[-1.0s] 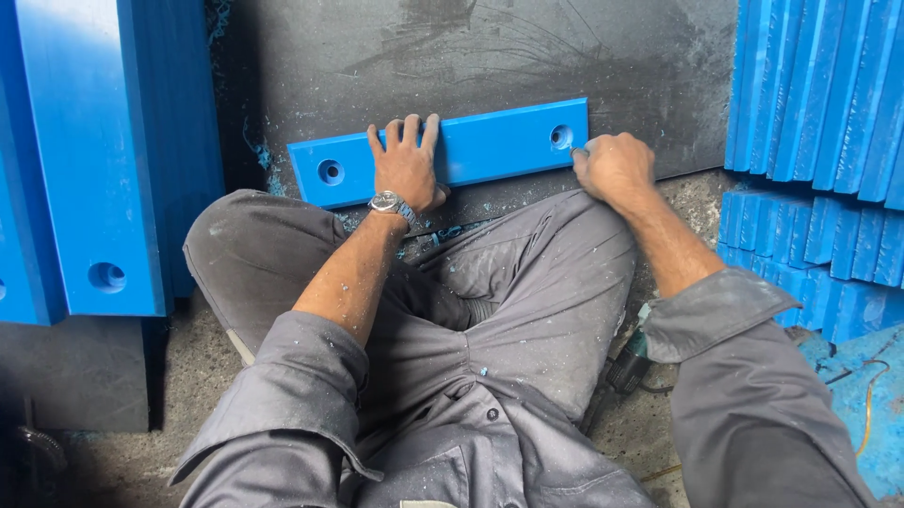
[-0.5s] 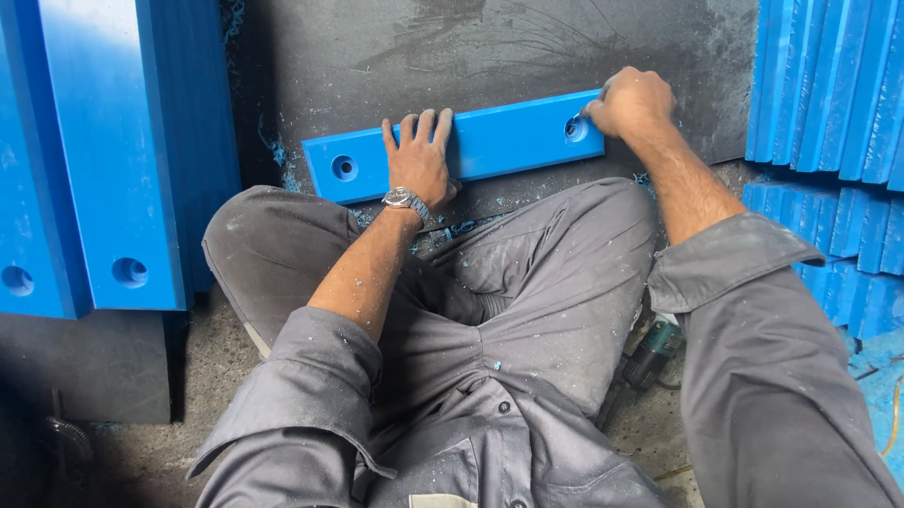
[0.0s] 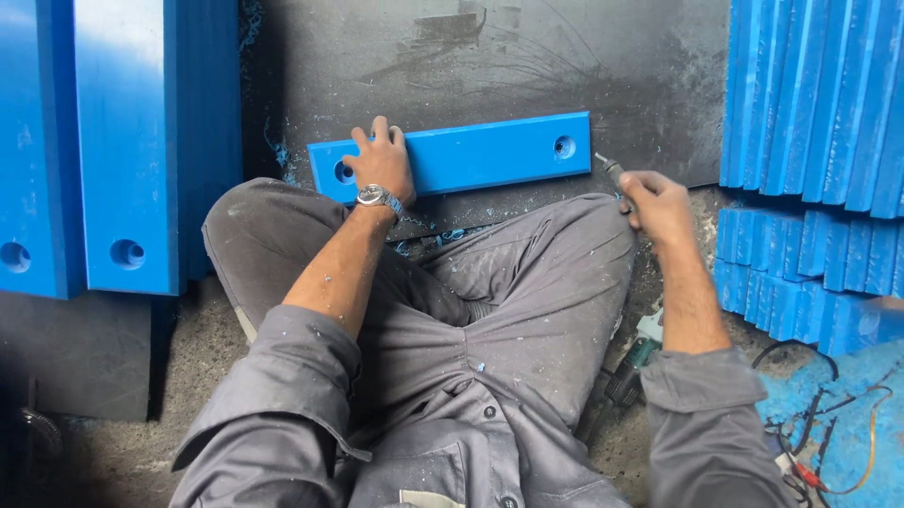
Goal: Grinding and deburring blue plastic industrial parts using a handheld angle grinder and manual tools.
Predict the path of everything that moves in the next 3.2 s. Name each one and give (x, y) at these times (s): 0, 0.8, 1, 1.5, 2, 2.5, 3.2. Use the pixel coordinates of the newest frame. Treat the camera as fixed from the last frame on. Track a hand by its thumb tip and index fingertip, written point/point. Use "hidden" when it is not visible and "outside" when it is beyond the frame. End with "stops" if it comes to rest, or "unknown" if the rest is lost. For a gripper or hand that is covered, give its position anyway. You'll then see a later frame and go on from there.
blue plastic bar with two holes: (449, 158) (544, 135) (543, 133) (540, 126) (539, 122) (551, 141) (581, 181)
gray hand deburring tool: (614, 174) (482, 160) (454, 141) (462, 159) (449, 124) (554, 214) (578, 227)
left hand: (396, 174)/(393, 129) (432, 186)/(416, 113) (440, 186)/(410, 111) (442, 182)/(409, 109) (444, 184)/(406, 107) (446, 194)/(423, 119) (497, 241)/(492, 248)
right hand: (623, 180)/(620, 183) (475, 167)/(482, 153) (452, 149)/(460, 137) (457, 160)/(475, 164) (449, 127)/(460, 113) (549, 204)/(544, 201) (592, 188)/(565, 191)

